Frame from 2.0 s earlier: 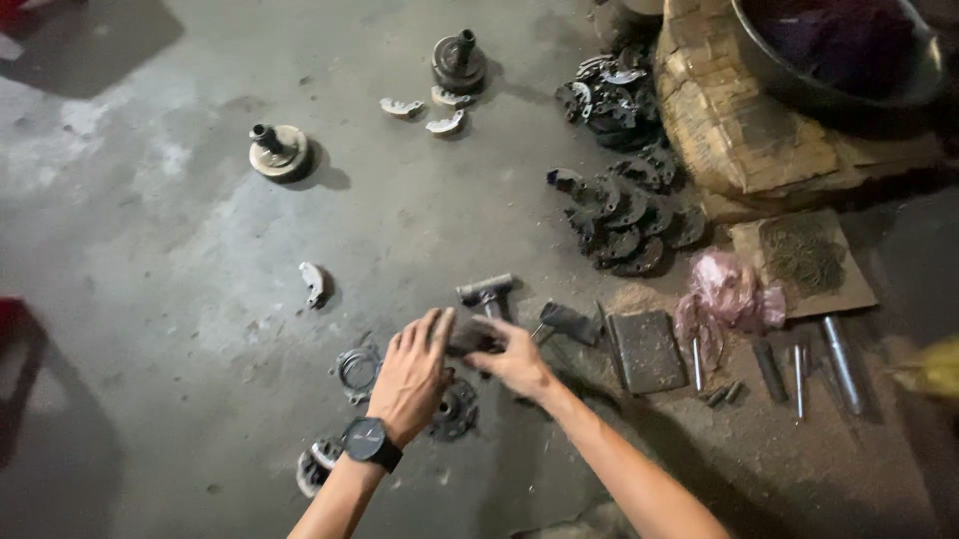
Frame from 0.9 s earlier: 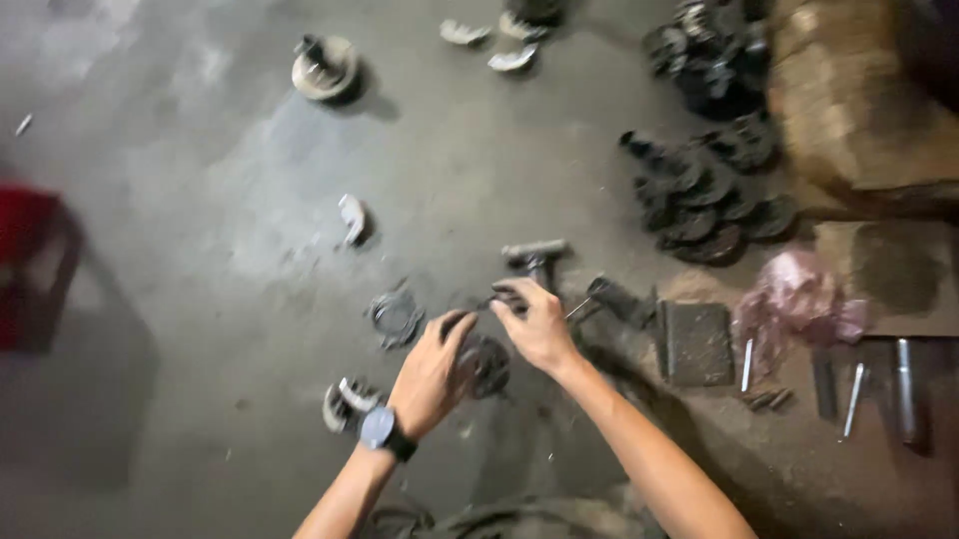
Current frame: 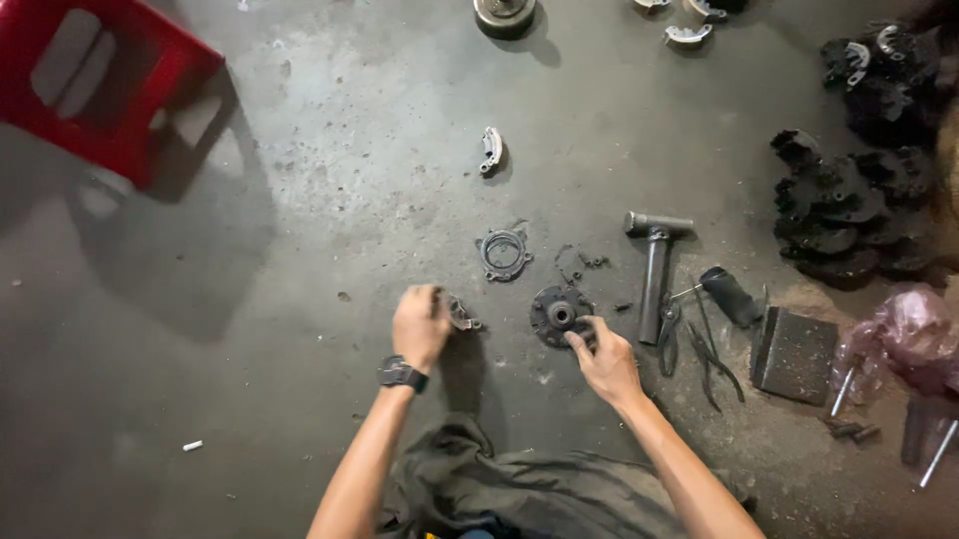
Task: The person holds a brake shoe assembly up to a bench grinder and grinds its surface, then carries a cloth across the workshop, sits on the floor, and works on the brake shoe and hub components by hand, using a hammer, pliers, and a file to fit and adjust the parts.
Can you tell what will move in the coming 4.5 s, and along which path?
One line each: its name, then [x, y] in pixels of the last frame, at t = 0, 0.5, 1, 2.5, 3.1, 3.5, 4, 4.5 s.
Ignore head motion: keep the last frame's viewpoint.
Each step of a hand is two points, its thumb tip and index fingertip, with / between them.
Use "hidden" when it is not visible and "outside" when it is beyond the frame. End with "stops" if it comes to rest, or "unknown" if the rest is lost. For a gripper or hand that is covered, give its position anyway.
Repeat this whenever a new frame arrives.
round dark hub plate: [560, 314] [562, 317] [565, 314] [553, 304] [553, 304] [552, 305] [546, 325] [541, 326]
curved silver brake shoe: [437, 305] [431, 312] [538, 318] [557, 343] [573, 354] [555, 340] [503, 310] [503, 310]
curved silver brake shoe: [463, 316] [463, 316] [463, 316] [534, 320] [595, 318] [584, 302] [565, 360] [553, 376]
left hand: [447, 303]/[441, 291] [439, 324]/[430, 305] [550, 334]/[547, 309] [529, 346]/[524, 319] [562, 347]/[560, 324] [547, 378]/[563, 356] [464, 244]/[459, 229] [491, 178]/[484, 169]
right hand: [567, 338]/[581, 322] [584, 325]/[587, 316] [617, 328]/[609, 320] [581, 333]/[560, 334] [588, 332]/[587, 292] [582, 322]/[583, 283] [566, 375]/[567, 338] [569, 353]/[572, 329]

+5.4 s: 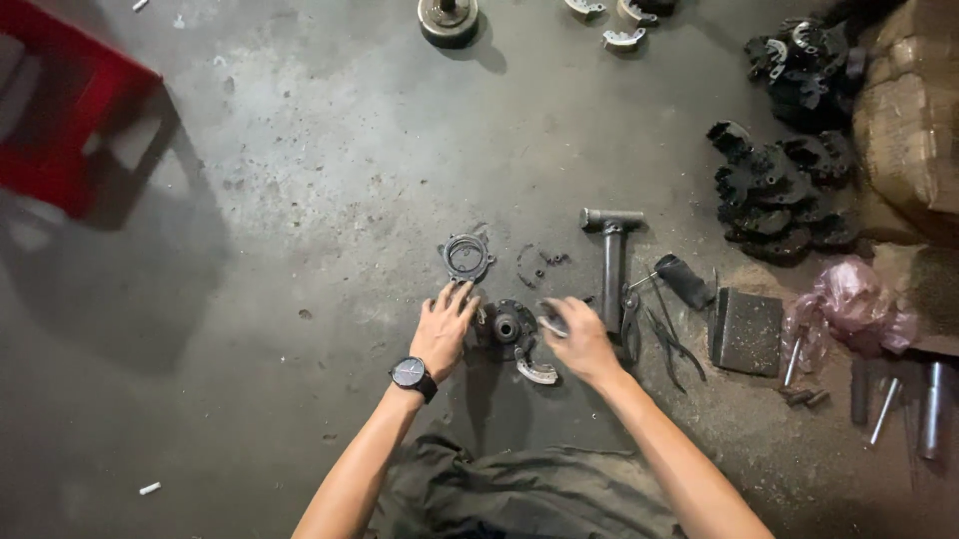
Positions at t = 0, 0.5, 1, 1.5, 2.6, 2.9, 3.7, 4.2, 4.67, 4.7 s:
curved silver brake shoe: [479, 316] [474, 307] [466, 304] [466, 304] [479, 296] [479, 298] [472, 301] [451, 351] hidden hidden
curved silver brake shoe: [536, 370] [536, 370] [536, 370] hidden hidden hidden hidden [552, 350] stops
curved silver brake shoe: [553, 325] [539, 327] [549, 342] [549, 342] [549, 356] [544, 355] [527, 322] [505, 302] stops
left hand: [458, 327]/[476, 295] [455, 321]/[455, 298] [507, 350]/[502, 321] [509, 345]/[504, 320] [502, 356]/[510, 323] [502, 356]/[510, 324] [508, 342]/[516, 307] [514, 337]/[485, 306] [511, 336]/[487, 295] [511, 335]/[487, 294]
right hand: [543, 325]/[551, 299] [535, 341]/[535, 309] [544, 304]/[545, 285] [552, 287]/[551, 277] [518, 313]/[517, 305] [518, 314]/[523, 308] [590, 299]/[596, 283] [565, 261]/[566, 248] [553, 304]/[549, 295] [548, 307]/[546, 298]

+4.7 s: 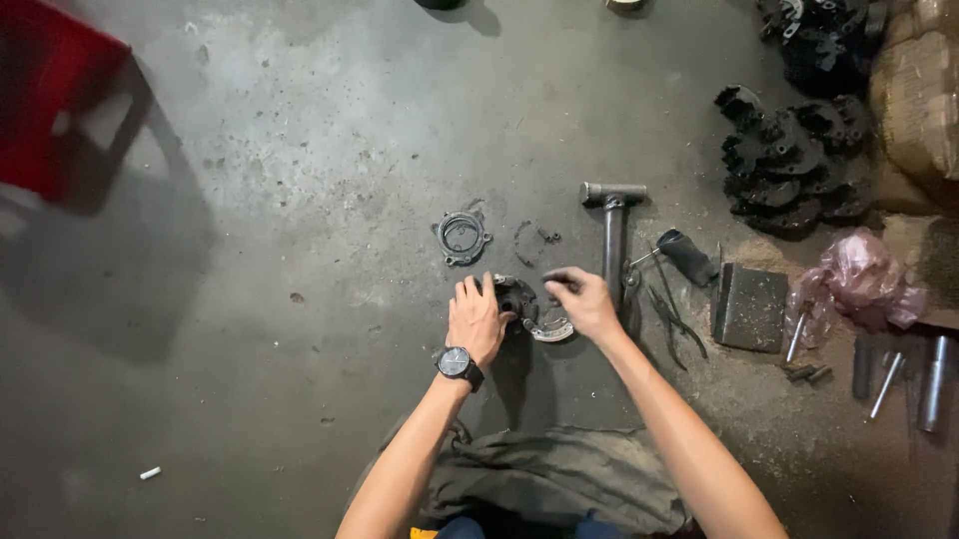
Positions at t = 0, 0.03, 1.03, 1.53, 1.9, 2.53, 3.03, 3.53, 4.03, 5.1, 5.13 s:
curved silver brake shoe: [551, 331] [551, 331] [542, 332] [540, 331] [541, 330] [535, 300] [539, 314] [537, 317] [532, 309] [503, 283] [503, 283]
curved silver brake shoe: [502, 280] [501, 280] [502, 280] [503, 280] [502, 280] hidden hidden hidden hidden [483, 333] [483, 333]
left hand: [510, 316]/[485, 275] [510, 316]/[484, 274] [511, 317]/[486, 275] [511, 317]/[486, 275] [511, 317]/[485, 275] [505, 320]/[493, 270] [502, 319]/[494, 270] [500, 319]/[493, 270] [502, 321]/[492, 270] [474, 327]/[480, 279] [473, 324]/[489, 277]
right hand: [553, 283]/[548, 274] [548, 287]/[545, 277] [532, 303]/[528, 287] [530, 302]/[529, 289] [531, 302]/[533, 287] [545, 288]/[555, 273] [538, 296]/[544, 280] [530, 298]/[533, 286] [529, 301]/[531, 289] [581, 259]/[581, 243] [581, 253]/[583, 238]

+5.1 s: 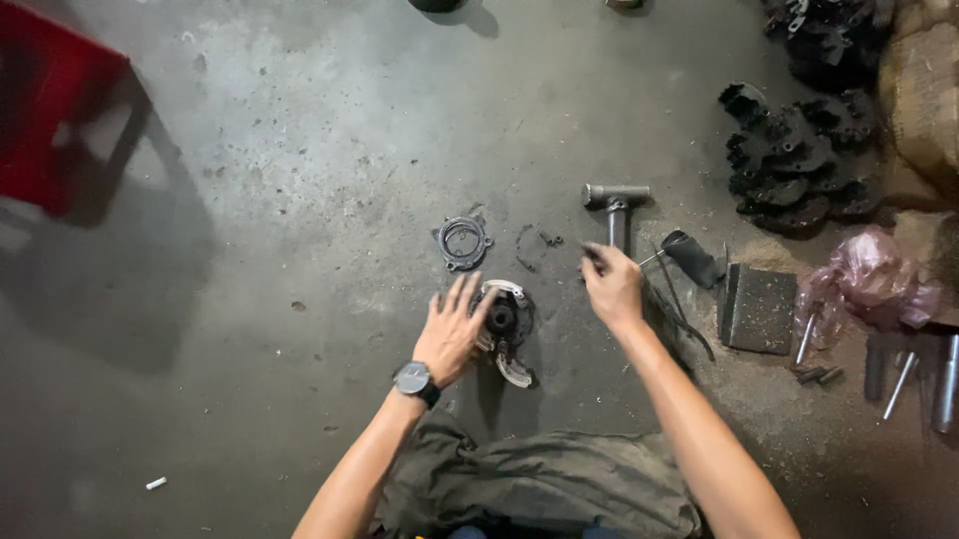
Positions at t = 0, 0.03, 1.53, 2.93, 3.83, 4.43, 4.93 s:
round dark hub plate: [503, 317] [503, 317] [511, 308] [514, 305] [541, 322] [552, 345] [546, 327]
curved silver brake shoe: [514, 370] [514, 369] [548, 344] [539, 301] [541, 297] [570, 343] [544, 300]
curved silver brake shoe: [485, 340] [485, 339] [508, 348] [514, 333] hidden hidden hidden
left hand: [477, 333]/[482, 285] [475, 330]/[490, 283] [503, 340]/[489, 282] [519, 346]/[504, 276] [558, 377]/[534, 274] [565, 395]/[557, 290] [562, 388]/[540, 281]
right hand: [584, 263]/[584, 246] [584, 257]/[585, 241] [536, 305]/[534, 291] [551, 299]/[553, 291] [543, 361]/[549, 280] [589, 320]/[539, 297] [543, 378]/[549, 280]

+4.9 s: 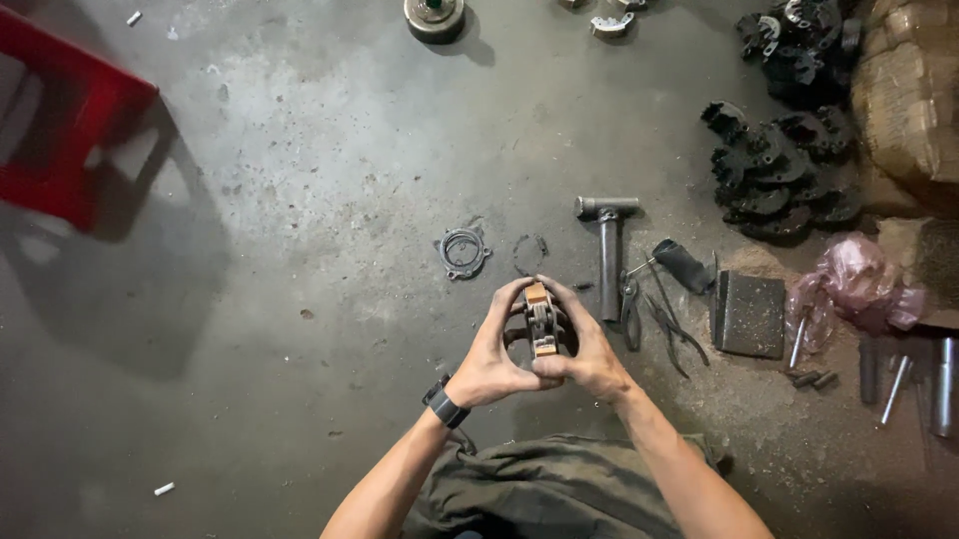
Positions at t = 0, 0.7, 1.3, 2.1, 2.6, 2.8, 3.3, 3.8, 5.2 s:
round dark hub plate: [539, 322] [506, 317] [510, 319] [510, 324] [510, 323] [511, 321] [514, 319] [537, 326] [535, 335]
curved silver brake shoe: [536, 296] [523, 320] [537, 311] [535, 327] [537, 326] [551, 327] [535, 315] [564, 335] [533, 309]
left hand: [555, 379]/[532, 278] [520, 334]/[477, 287] [514, 363]/[489, 298] [515, 363]/[490, 298] [515, 364]/[488, 298] [515, 366]/[488, 297] [517, 358]/[498, 286] [542, 379]/[513, 278] [553, 389]/[529, 289]
right hand: [537, 370]/[542, 279] [548, 329]/[552, 315] [532, 300]/[549, 296] [535, 325]/[534, 306] [531, 320]/[534, 299] [574, 317]/[587, 307] [552, 306]/[551, 291] [568, 327]/[537, 315] [539, 379]/[535, 285]

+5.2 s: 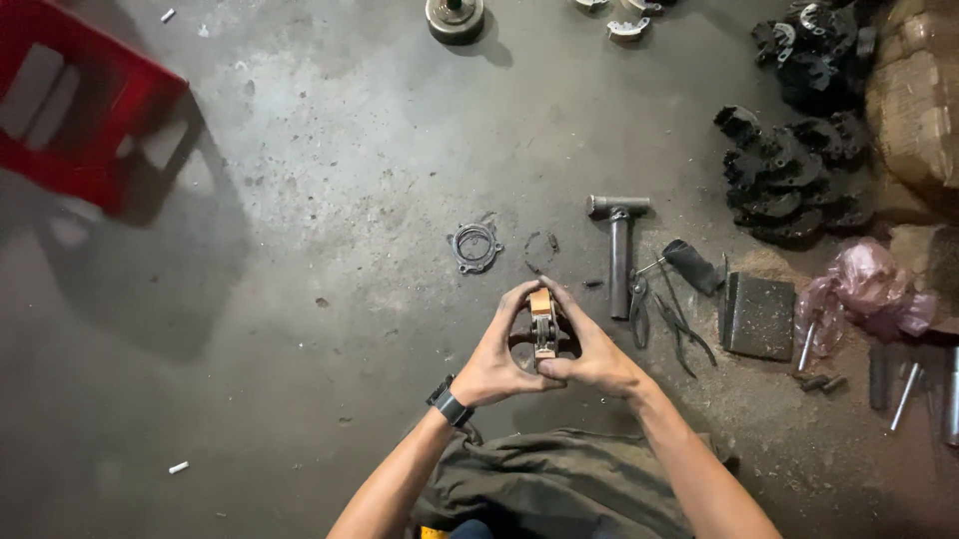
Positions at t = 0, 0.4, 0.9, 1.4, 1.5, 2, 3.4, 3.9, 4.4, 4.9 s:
round dark hub plate: [542, 326] [513, 332] [518, 317] [524, 317] [522, 318] [525, 318] [456, 296] stops
curved silver brake shoe: [541, 302] [517, 309] [523, 292] [542, 312] [539, 311] [551, 325] [526, 296] [529, 311] [487, 314] [514, 314]
long dark pliers: [682, 332] [682, 332] [682, 332] [682, 332] [682, 332] [682, 332] [682, 332] [682, 332] [681, 324] [720, 311]
left hand: [558, 381]/[538, 283] [538, 367]/[509, 293] [541, 355]/[512, 274] [533, 344]/[500, 283] [528, 355]/[506, 287] [534, 355]/[505, 290] [523, 308]/[528, 285] [521, 315]/[529, 287] [490, 308]/[498, 289] [521, 328]/[533, 297]
right hand: [545, 371]/[543, 280] [554, 345]/[559, 296] [558, 335]/[552, 311] [535, 315]/[556, 296] [530, 312]/[555, 297] [553, 312]/[567, 314] [545, 358]/[540, 344] [554, 354]/[551, 345] [650, 314]/[664, 303] [714, 298]/[728, 293]

